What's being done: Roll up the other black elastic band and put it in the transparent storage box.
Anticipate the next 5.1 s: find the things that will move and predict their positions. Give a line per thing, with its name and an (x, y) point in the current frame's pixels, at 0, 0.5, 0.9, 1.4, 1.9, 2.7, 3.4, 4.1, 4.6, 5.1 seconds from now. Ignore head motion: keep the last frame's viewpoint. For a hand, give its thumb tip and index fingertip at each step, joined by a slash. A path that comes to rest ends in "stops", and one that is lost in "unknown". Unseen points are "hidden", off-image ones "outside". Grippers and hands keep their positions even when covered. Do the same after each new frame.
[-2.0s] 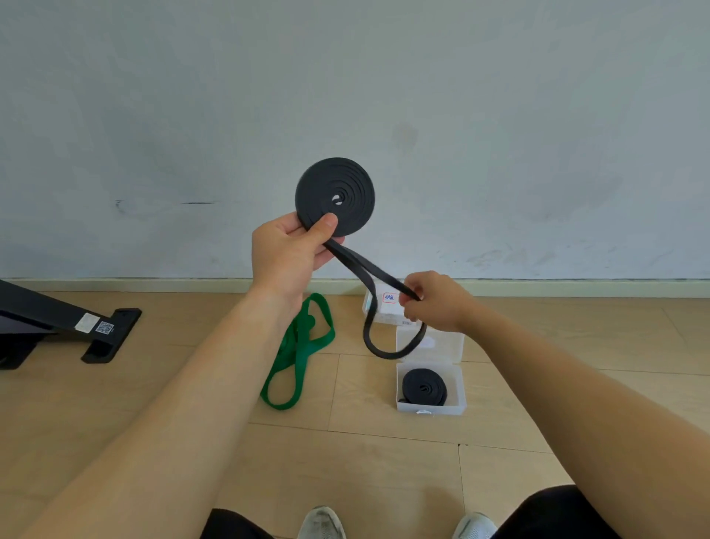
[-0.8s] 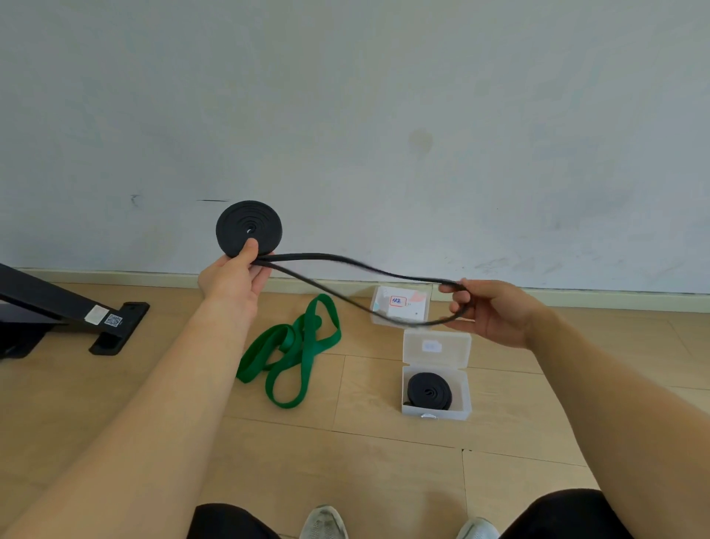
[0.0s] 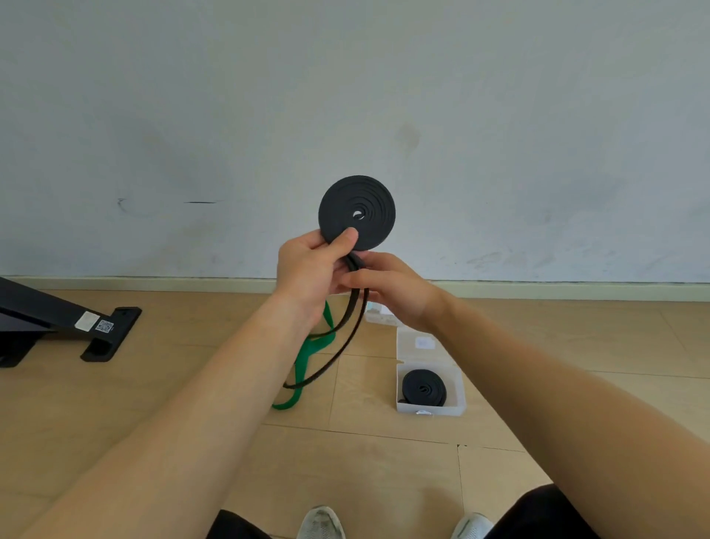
black elastic band: (357, 213) (345, 216) (358, 224) (358, 217) (352, 231) (368, 246) (347, 245) (310, 262) (310, 261) (352, 230)
left hand: (353, 236)/(357, 232) (340, 235)/(342, 231) (351, 242)/(354, 237) (362, 234)/(371, 235) (346, 244)/(346, 238) (364, 258)/(364, 251) (330, 213)/(342, 233) (277, 235)/(303, 258) (278, 234)/(303, 252) (352, 239)/(364, 246)
right hand: (343, 286)/(329, 278) (355, 256)/(354, 270) (364, 255)/(380, 281) (355, 252)/(361, 272) (366, 278)/(373, 290) (387, 268)/(404, 286) (362, 267)/(388, 283) (325, 291)/(342, 299) (323, 291)/(340, 301) (360, 251)/(371, 274)

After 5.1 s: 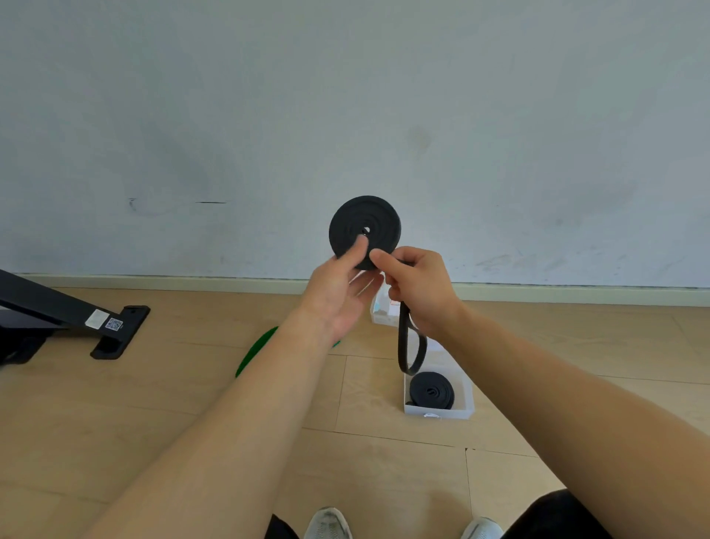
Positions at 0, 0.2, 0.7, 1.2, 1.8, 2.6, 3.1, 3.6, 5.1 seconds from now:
black elastic band: (365, 231) (365, 226) (374, 247) (391, 249) (397, 243) (407, 263) (405, 235) (412, 257) (404, 236)
left hand: (365, 241)/(376, 247) (368, 245)/(371, 244) (370, 265)/(370, 256) (385, 264)/(383, 253) (390, 259)/(390, 249) (398, 276)/(393, 262) (394, 253)/(397, 246) (394, 270)/(396, 260) (387, 254)/(395, 250)
right hand: (373, 253)/(384, 275) (370, 257)/(376, 278) (400, 278)/(402, 293) (406, 276)/(409, 287) (398, 289)/(415, 304) (417, 295)/(427, 304) (397, 276)/(417, 295) (419, 296)/(449, 306) (394, 274)/(401, 290)

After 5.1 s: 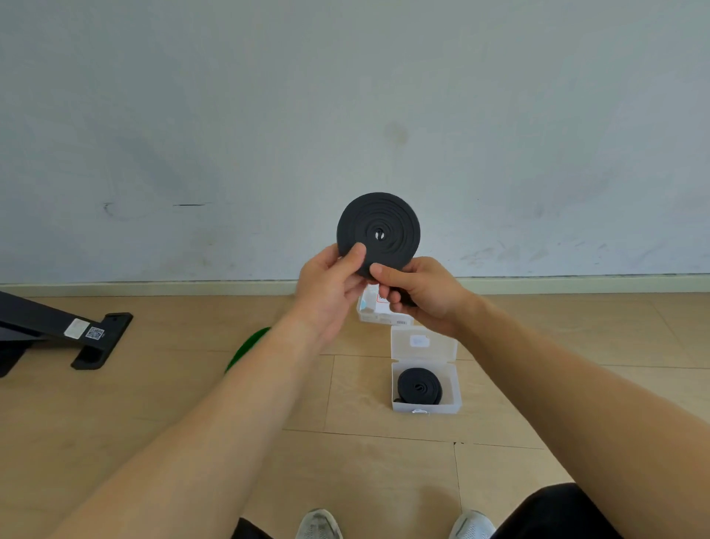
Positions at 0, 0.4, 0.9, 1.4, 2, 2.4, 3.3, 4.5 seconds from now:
black elastic band: (378, 233) (369, 237) (374, 234) (409, 317) (423, 376) (423, 379) (423, 379) (422, 391)
left hand: (362, 252)/(371, 248) (350, 250)/(355, 241) (359, 253)/(365, 242) (401, 334)/(402, 326) (413, 387)/(415, 384) (407, 389)/(406, 387) (414, 377)/(409, 362) (403, 368)/(402, 372)
right hand: (370, 272)/(377, 289) (394, 269)/(395, 278) (401, 253)/(405, 256) (431, 331)/(433, 320) (437, 395)/(442, 393) (440, 399)/(446, 393) (439, 392)/(440, 378) (433, 403)/(428, 372)

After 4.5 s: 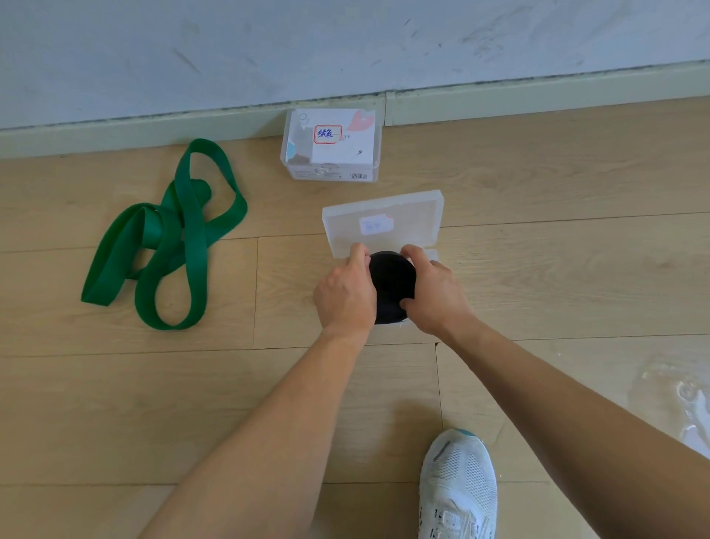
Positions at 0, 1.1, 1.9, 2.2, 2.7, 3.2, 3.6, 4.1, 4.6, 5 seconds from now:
black elastic band: (392, 286) (393, 304) (397, 312) (397, 315) (394, 324) (387, 327) (383, 328) (384, 329) (381, 331) (387, 333)
transparent storage box with small label: (386, 253) (390, 269) (402, 279) (403, 280) (400, 288) (397, 291) (397, 291) (397, 291) (397, 291) (400, 316)
left hand: (361, 255)/(360, 259) (370, 270)/(365, 290) (370, 282)/(369, 300) (372, 287)/(370, 300) (361, 299)/(362, 316) (344, 338)/(354, 305) (367, 349)/(362, 312) (369, 343)/(364, 318) (331, 290)/(332, 285) (328, 276)/(347, 292)
right hand: (408, 301)/(401, 255) (406, 277)/(402, 273) (415, 294)/(413, 294) (412, 295)/(406, 287) (412, 312)/(411, 306) (429, 342)/(419, 321) (416, 335)/(409, 282) (429, 325)/(412, 286) (438, 331)/(420, 322) (482, 275)/(453, 269)

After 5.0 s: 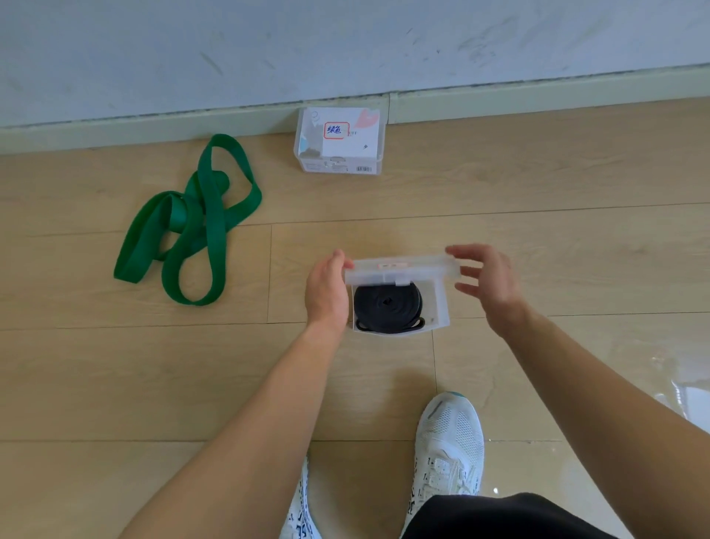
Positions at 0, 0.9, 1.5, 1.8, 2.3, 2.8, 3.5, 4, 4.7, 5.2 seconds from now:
transparent storage box with small label: (399, 291) (391, 283) (395, 286) (395, 280) (395, 276) (394, 278) (393, 259) (401, 224) (432, 136) (433, 133)
left hand: (337, 253)/(353, 267) (369, 324)/(351, 262) (380, 304)/(372, 242) (378, 288)/(371, 244) (393, 281)/(381, 241) (390, 279)/(385, 242) (387, 275)/(379, 242) (393, 249)/(382, 220) (421, 152)/(422, 113) (357, 150)/(343, 116)
right hand: (471, 253)/(447, 249) (406, 326)/(418, 278) (403, 301)/(391, 253) (400, 282)/(389, 247) (401, 274)/(391, 246) (400, 274)/(393, 246) (407, 282)/(401, 249) (430, 251)/(416, 220) (450, 165)/(446, 116) (400, 171)/(395, 139)

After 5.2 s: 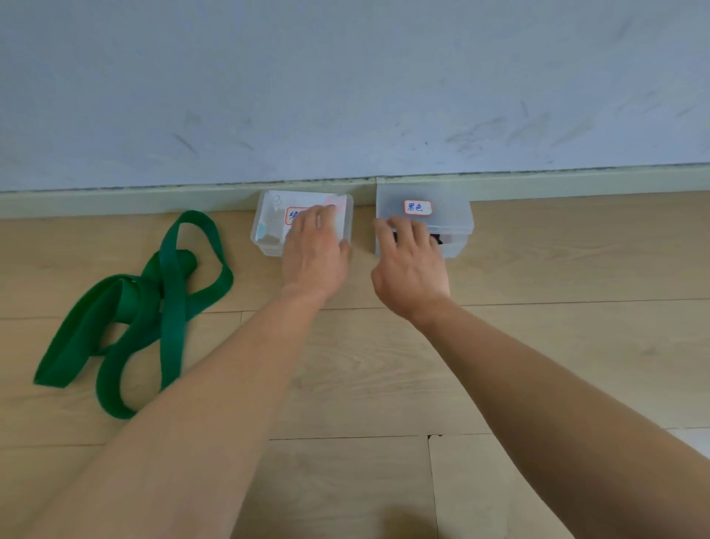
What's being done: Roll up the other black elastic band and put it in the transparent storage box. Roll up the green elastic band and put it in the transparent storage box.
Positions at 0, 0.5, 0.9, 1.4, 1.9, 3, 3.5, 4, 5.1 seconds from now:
transparent storage box with patterned paper insert: (300, 220) (293, 233) (291, 318) (307, 349) (299, 368) (303, 337) stops
green elastic band: (142, 311) (142, 311) (142, 311) (142, 311) (142, 311) (140, 308) (125, 310) outside (11, 442)
left hand: (342, 238)/(327, 202) (271, 246)/(260, 234) (288, 373)/(261, 307) (284, 354)/(272, 328) (260, 308)/(255, 330) (164, 384)/(133, 375) (96, 374)/(92, 401) unknown
right hand: (389, 265)/(383, 230) (327, 262)/(343, 234) (331, 359)/(340, 294) (322, 328)/(362, 290) (340, 386)/(352, 308) (252, 367)/(259, 359) (222, 372)/(234, 356) unknown

